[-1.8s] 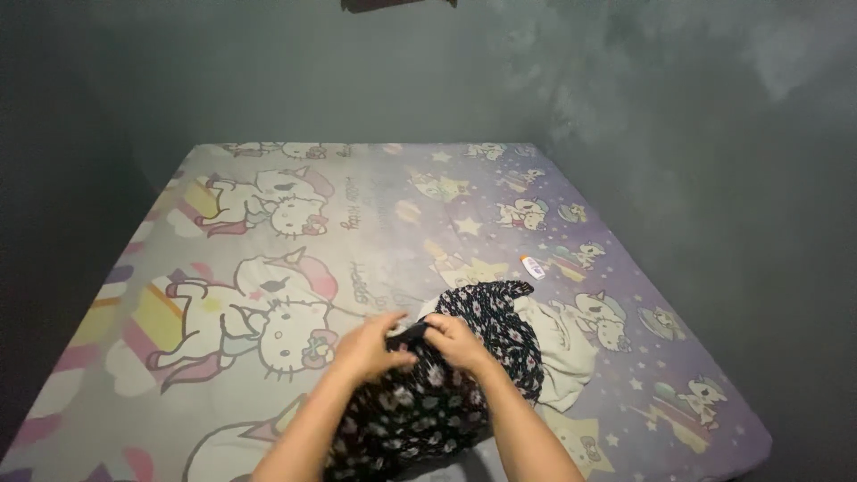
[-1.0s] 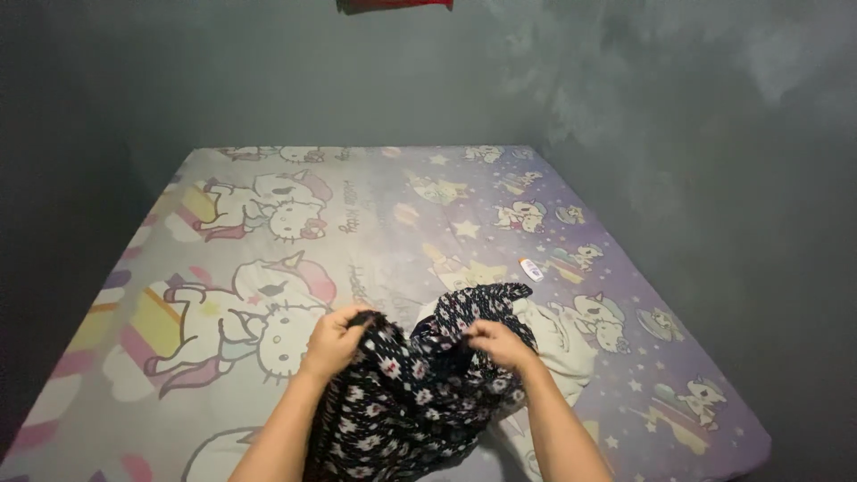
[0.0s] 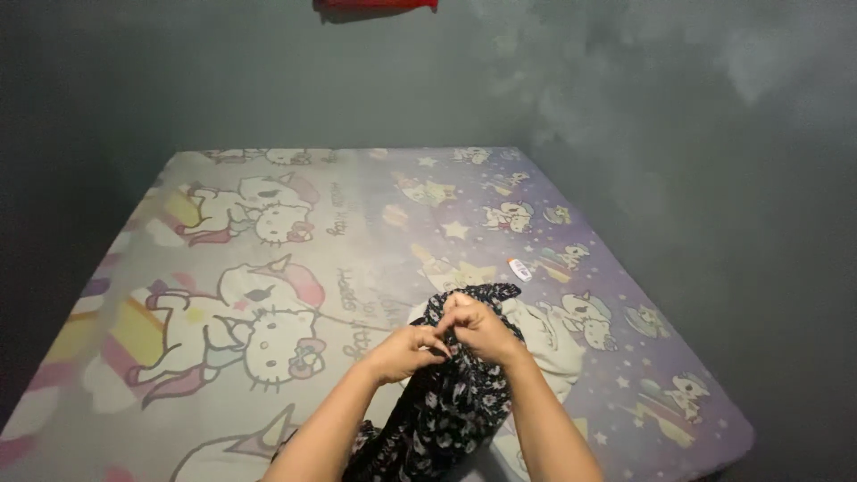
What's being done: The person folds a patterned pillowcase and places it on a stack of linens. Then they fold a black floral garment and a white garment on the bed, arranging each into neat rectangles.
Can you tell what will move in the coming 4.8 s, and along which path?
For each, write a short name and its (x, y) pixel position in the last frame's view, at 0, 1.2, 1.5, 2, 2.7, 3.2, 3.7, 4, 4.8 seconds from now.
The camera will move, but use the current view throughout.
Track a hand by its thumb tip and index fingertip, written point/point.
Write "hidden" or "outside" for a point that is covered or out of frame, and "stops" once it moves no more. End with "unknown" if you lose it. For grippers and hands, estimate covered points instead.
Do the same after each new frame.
black floral garment: (445, 395) (449, 398) (448, 393) (446, 398) (471, 393) (488, 393) (492, 380) (504, 382) (503, 379)
left hand: (442, 362)/(447, 355) (441, 355)/(446, 346) (446, 347)/(444, 338) (471, 361)/(462, 351) (495, 374)/(493, 334) (472, 360)/(464, 367) (502, 363)/(501, 350) (500, 361)/(495, 347) (499, 374)/(496, 360)
right hand: (449, 332)/(437, 335) (478, 327)/(474, 339) (453, 335)/(447, 345) (469, 336)/(464, 332) (521, 314)/(513, 312) (637, 306)/(634, 307) (546, 331)/(535, 318) (570, 316)/(569, 315) (583, 315)/(588, 322)

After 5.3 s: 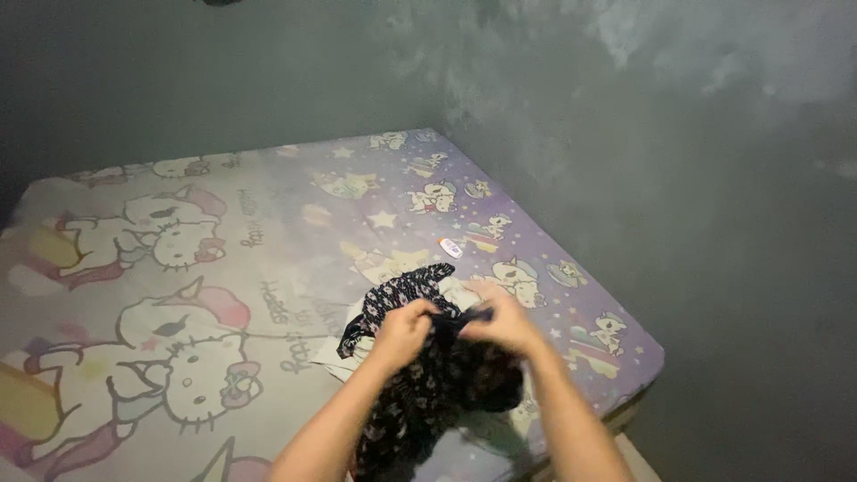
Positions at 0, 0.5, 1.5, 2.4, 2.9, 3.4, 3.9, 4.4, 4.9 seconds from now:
black floral garment: (428, 378) (430, 361) (443, 364) (432, 367) (422, 400) (389, 425) (410, 395) (424, 375) (427, 350)
left hand: (424, 322)/(436, 314) (381, 354)/(388, 346) (318, 331)/(317, 319) (307, 353)/(309, 335) (300, 345)/(311, 332) (260, 317)/(260, 319) (314, 328)/(312, 344) (353, 336)/(354, 340) (430, 368)/(425, 359)
right hand: (453, 331)/(465, 310) (499, 291)/(490, 275) (595, 303)/(592, 294) (581, 307)/(584, 297) (613, 385)/(617, 362) (523, 403)/(518, 383) (454, 374)/(454, 368) (496, 323)/(500, 318) (424, 379)/(433, 349)

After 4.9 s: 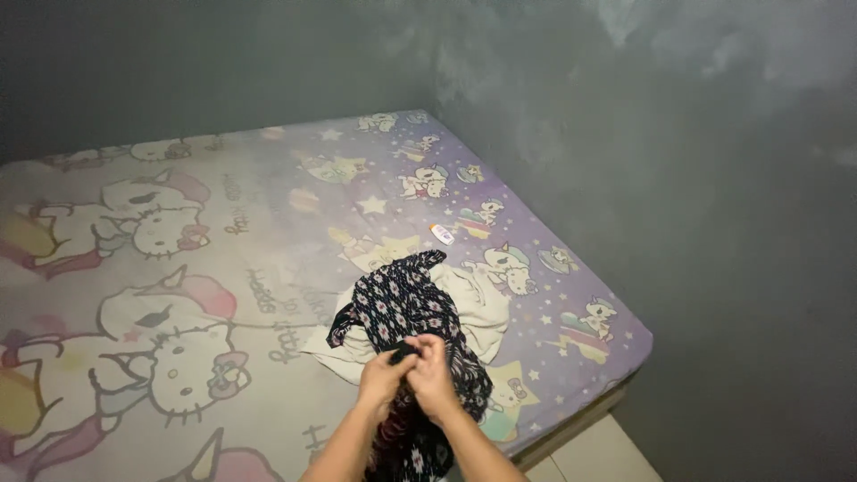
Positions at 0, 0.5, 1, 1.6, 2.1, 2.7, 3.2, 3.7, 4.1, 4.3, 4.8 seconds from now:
black floral garment: (412, 341) (400, 368) (377, 370) (363, 369) (389, 380) (443, 380) (577, 463) outside outside outside outside
left hand: (416, 359)/(411, 350) (389, 354)/(388, 361) (295, 307)/(301, 306) (219, 305)/(223, 303) (326, 413)/(311, 376) (428, 415)/(447, 389) outside (608, 453)/(620, 447) (627, 444)/(641, 427) outside outside
right hand: (409, 371)/(418, 341) (391, 394)/(386, 383) (442, 361)/(440, 350) (477, 330)/(465, 320) (474, 393)/(478, 361) (641, 432)/(631, 427) outside outside outside outside outside

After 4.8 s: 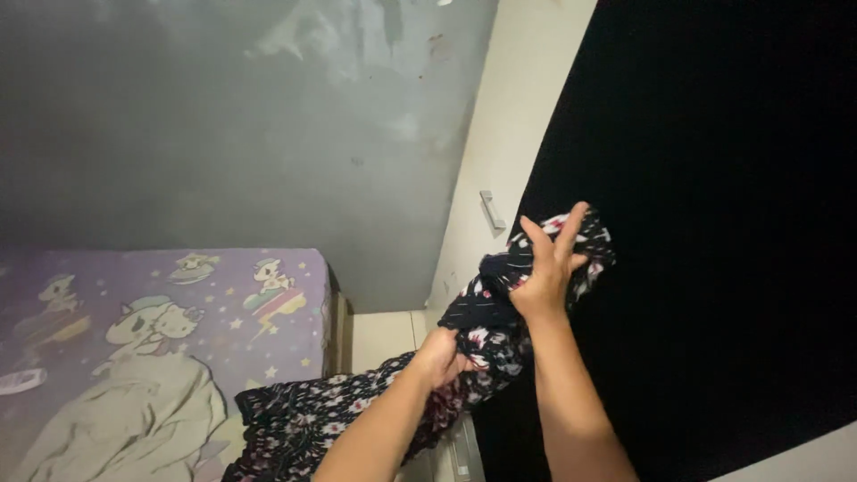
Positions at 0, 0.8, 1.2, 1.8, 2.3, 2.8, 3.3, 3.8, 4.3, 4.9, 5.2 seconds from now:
black floral garment: (449, 351) (462, 351) (408, 329) (403, 332) (405, 373) (422, 352) (444, 329) (451, 338) (424, 384) (384, 371) (376, 369)
left hand: (469, 317)/(484, 327) (386, 278)/(391, 263) (298, 237)/(308, 228) (300, 244)/(306, 210) (422, 302)/(392, 237) (416, 372)/(402, 321) (420, 371)/(416, 348) (395, 371)/(386, 361) (399, 384)/(384, 345) (356, 288)/(359, 303) (321, 334)/(310, 325)
right hand: (506, 251)/(523, 221) (521, 279)/(520, 251) (542, 240)/(528, 226) (525, 230)/(520, 214) (419, 274)/(413, 257) (450, 246)/(442, 231) (476, 222)/(471, 211) (538, 217)/(526, 200) (460, 289)/(455, 289) (404, 367)/(400, 356) (456, 298)/(448, 297)

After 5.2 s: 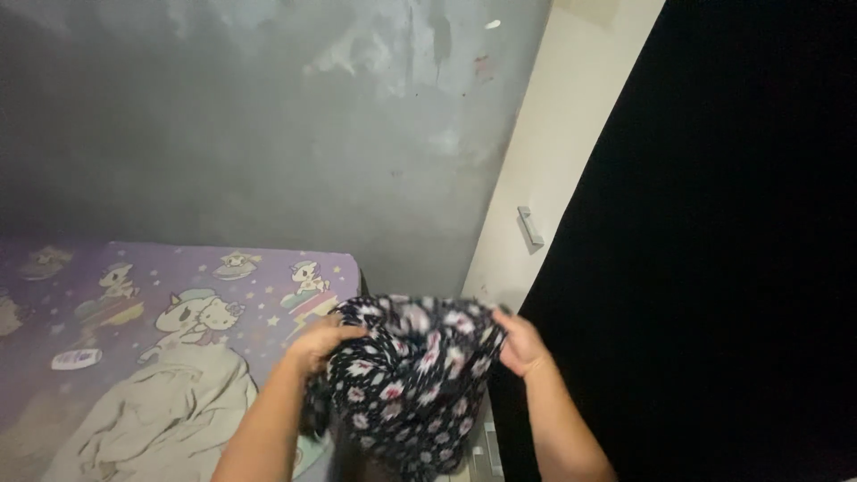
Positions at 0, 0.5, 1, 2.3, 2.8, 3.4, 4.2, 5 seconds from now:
black floral garment: (408, 375) (398, 375) (375, 377) (370, 344) (356, 406) (246, 476) outside outside
left hand: (359, 336)/(347, 327) (267, 302)/(266, 287) (234, 301)/(235, 288) (224, 327)/(176, 285) (177, 391)/(117, 370) outside unknown
right hand: (489, 311)/(481, 309) (508, 285)/(512, 280) (507, 287)/(506, 284) (473, 266)/(491, 229) (453, 274)/(456, 239) (360, 260)/(355, 244) (103, 410)/(78, 394) outside

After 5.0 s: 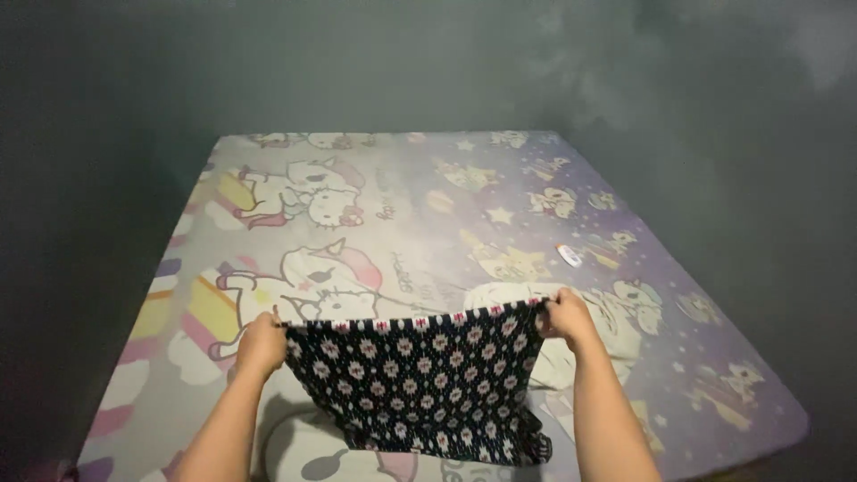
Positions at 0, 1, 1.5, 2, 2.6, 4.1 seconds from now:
black floral garment: (418, 382) (338, 232) (341, 350) (347, 349) (348, 361) (344, 341)
left hand: (279, 331)/(278, 332) (204, 228)/(195, 222) (252, 462)/(257, 458) (259, 466)/(257, 460) (264, 455)/(262, 456) (277, 381)/(277, 392)
right hand: (538, 310)/(545, 313) (480, 207)/(481, 209) (469, 367)/(472, 372) (469, 360)/(470, 361) (472, 342)/(469, 344) (414, 331)/(423, 335)

